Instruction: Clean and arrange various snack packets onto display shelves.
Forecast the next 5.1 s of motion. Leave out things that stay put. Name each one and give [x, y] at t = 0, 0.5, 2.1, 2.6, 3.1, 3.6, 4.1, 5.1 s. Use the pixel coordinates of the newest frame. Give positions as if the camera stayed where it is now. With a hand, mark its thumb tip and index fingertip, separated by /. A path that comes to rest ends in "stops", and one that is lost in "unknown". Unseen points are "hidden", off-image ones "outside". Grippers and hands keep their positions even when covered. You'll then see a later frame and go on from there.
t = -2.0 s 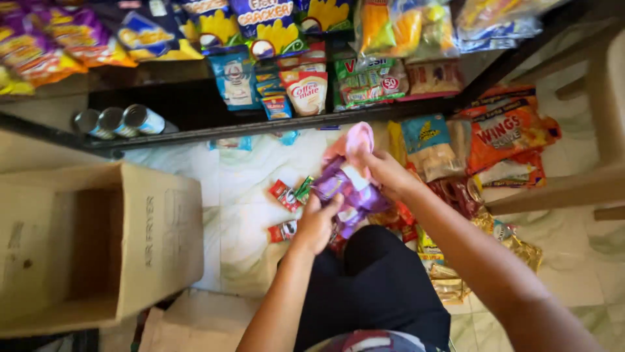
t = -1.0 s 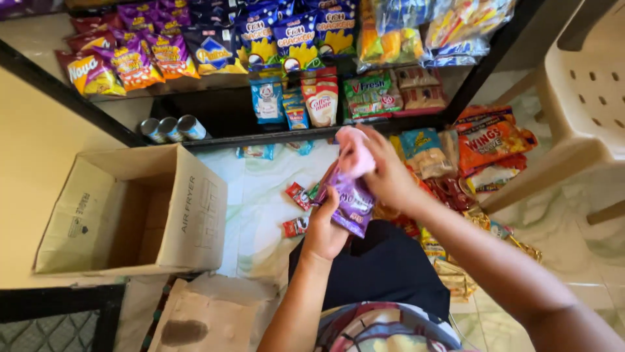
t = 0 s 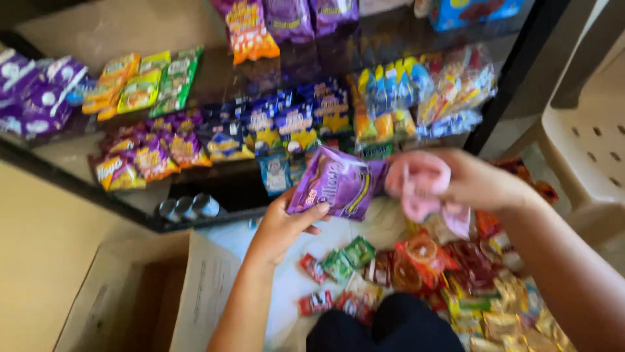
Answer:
pink cloth: [422, 184] [358, 103] [324, 149] [358, 249] [354, 275] [342, 220] [327, 271] [361, 187]
purple Pillows snack packet: [338, 184] [322, 59] hidden hidden hidden hidden hidden [328, 20]
dark red spicy beef noodle packet: [381, 268] [381, 268] [381, 268] [381, 268] [363, 290] [332, 259] [303, 241] [362, 261]
left hand: [323, 209]/[322, 193] [314, 85]/[308, 79] unknown
right hand: [407, 194]/[397, 189] [359, 113]/[348, 87] [322, 159]/[321, 143] [351, 247]/[358, 238] [357, 279]/[361, 267] [340, 232]/[337, 216] [334, 291]/[319, 255] [361, 189]/[367, 187]

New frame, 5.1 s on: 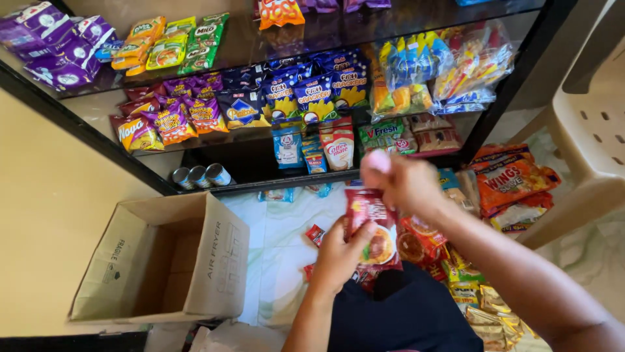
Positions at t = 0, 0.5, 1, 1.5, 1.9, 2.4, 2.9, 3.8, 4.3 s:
pink cloth: [377, 166] [408, 154] outside outside outside outside outside outside outside
dark red spicy beef noodle packet: [372, 231] [316, 91] outside outside outside outside outside outside outside
left hand: [367, 225]/[366, 221] [298, 93]/[296, 81] outside outside outside outside outside outside outside
right hand: [377, 168]/[381, 167] [382, 167]/[361, 108] outside outside outside outside outside outside outside

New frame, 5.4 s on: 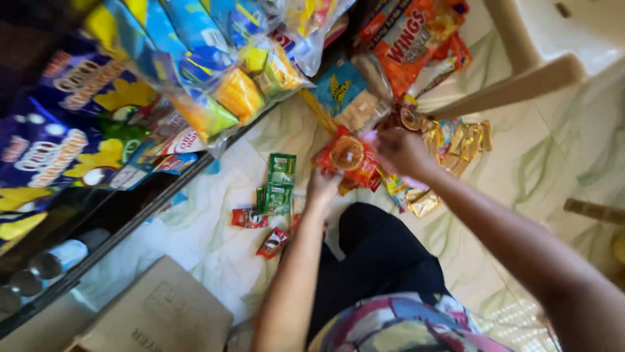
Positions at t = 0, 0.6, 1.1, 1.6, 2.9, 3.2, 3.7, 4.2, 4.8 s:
pink cloth: [383, 152] [360, 154] [335, 132] [308, 208] [345, 153] [305, 248] [300, 296] [377, 211] hidden
orange pancit canton packet: [347, 156] [339, 169] [337, 209] [350, 244] [294, 285] [313, 308] [348, 339] [319, 320] hidden
left hand: [344, 169]/[330, 158] [344, 170]/[339, 163] [341, 225]/[325, 193] [355, 238]/[333, 206] [286, 281]/[275, 251] [315, 291]/[284, 252] [354, 322]/[306, 263] [327, 315]/[295, 264] unknown
right hand: [377, 145]/[377, 137] [365, 163]/[354, 147] [339, 161]/[336, 144] [326, 192]/[329, 182] [332, 179]/[322, 151] [320, 263]/[296, 232] [314, 291]/[289, 283] [355, 222]/[320, 186] unknown

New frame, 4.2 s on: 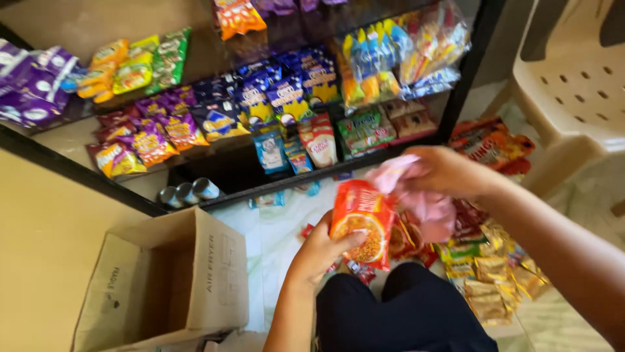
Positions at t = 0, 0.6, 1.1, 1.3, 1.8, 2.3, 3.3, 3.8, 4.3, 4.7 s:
pink cloth: [415, 194] [368, 113] outside outside outside outside outside [379, 119] [392, 243] [387, 247]
orange pancit canton packet: [362, 224] [293, 54] outside outside outside outside outside hidden hidden hidden
red and yellow pancit canton packet: [406, 238] [406, 238] [406, 238] [406, 238] [406, 238] [406, 238] [406, 238] [406, 238] [406, 238] [377, 229]
left hand: [364, 236]/[359, 212] [286, 93]/[279, 83] outside outside outside outside outside [346, 119]/[353, 107] [367, 248]/[355, 236] [369, 249]/[353, 249]
right hand: [402, 190]/[393, 171] [373, 118]/[348, 73] outside outside outside outside outside [364, 122]/[363, 112] [389, 236]/[384, 225] [386, 247]/[387, 242]

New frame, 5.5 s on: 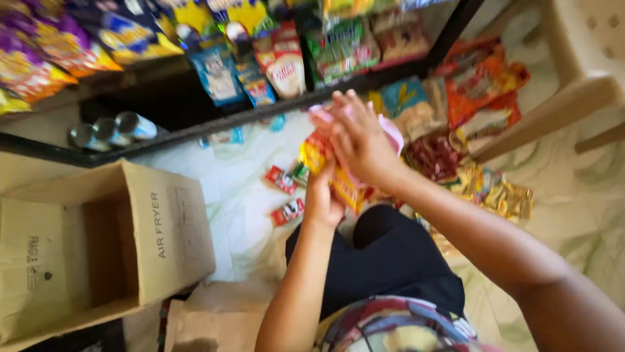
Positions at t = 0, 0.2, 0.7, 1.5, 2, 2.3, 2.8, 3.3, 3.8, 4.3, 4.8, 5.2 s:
pink cloth: [366, 132] [360, 73] [373, 75] [359, 149] [338, 212] [336, 219] [370, 161] [442, 127] hidden outside outside outside
red and yellow pancit canton packet: [334, 168] [356, 201] [388, 197] [351, 230] [467, 220] [447, 232] [394, 182] [406, 198] hidden hidden hidden hidden
left hand: [327, 152]/[336, 133] [338, 161]/[344, 140] [319, 179]/[328, 125] [350, 148]/[324, 104] [320, 162]/[336, 108] [327, 173]/[336, 137] [312, 164]/[313, 142] [285, 114]/[295, 78] unknown
right hand: [337, 127]/[332, 97] [359, 85]/[354, 52] [360, 83]/[381, 83] [320, 131]/[313, 93] [326, 171]/[291, 124] [328, 205]/[297, 168] [343, 210]/[312, 186] [402, 119]/[384, 70] unknown

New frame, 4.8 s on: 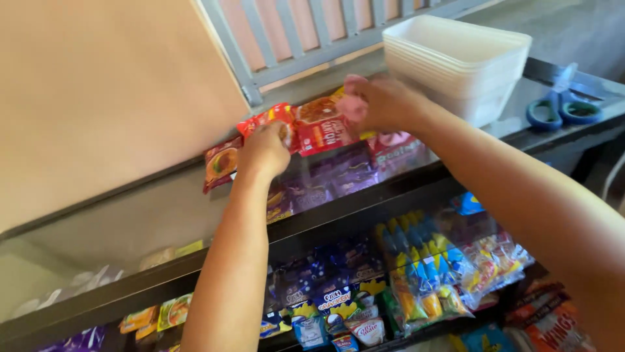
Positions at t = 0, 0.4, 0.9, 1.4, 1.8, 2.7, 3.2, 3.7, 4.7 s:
pink cloth: [353, 102] [341, 100] [434, 174] outside outside outside outside outside outside
orange pancit canton packet: [269, 125] [278, 126] hidden hidden hidden hidden hidden [328, 142] [328, 142]
red and yellow pancit canton packet: [324, 122] [319, 121] hidden hidden hidden hidden hidden hidden [382, 138]
left hand: [280, 140]/[277, 119] [277, 147]/[284, 129] [330, 162]/[326, 157] outside outside outside outside outside outside/[424, 344]
right hand: [346, 129]/[351, 93] [348, 134]/[337, 105] [448, 205]/[457, 192] outside outside outside outside outside outside/[505, 344]

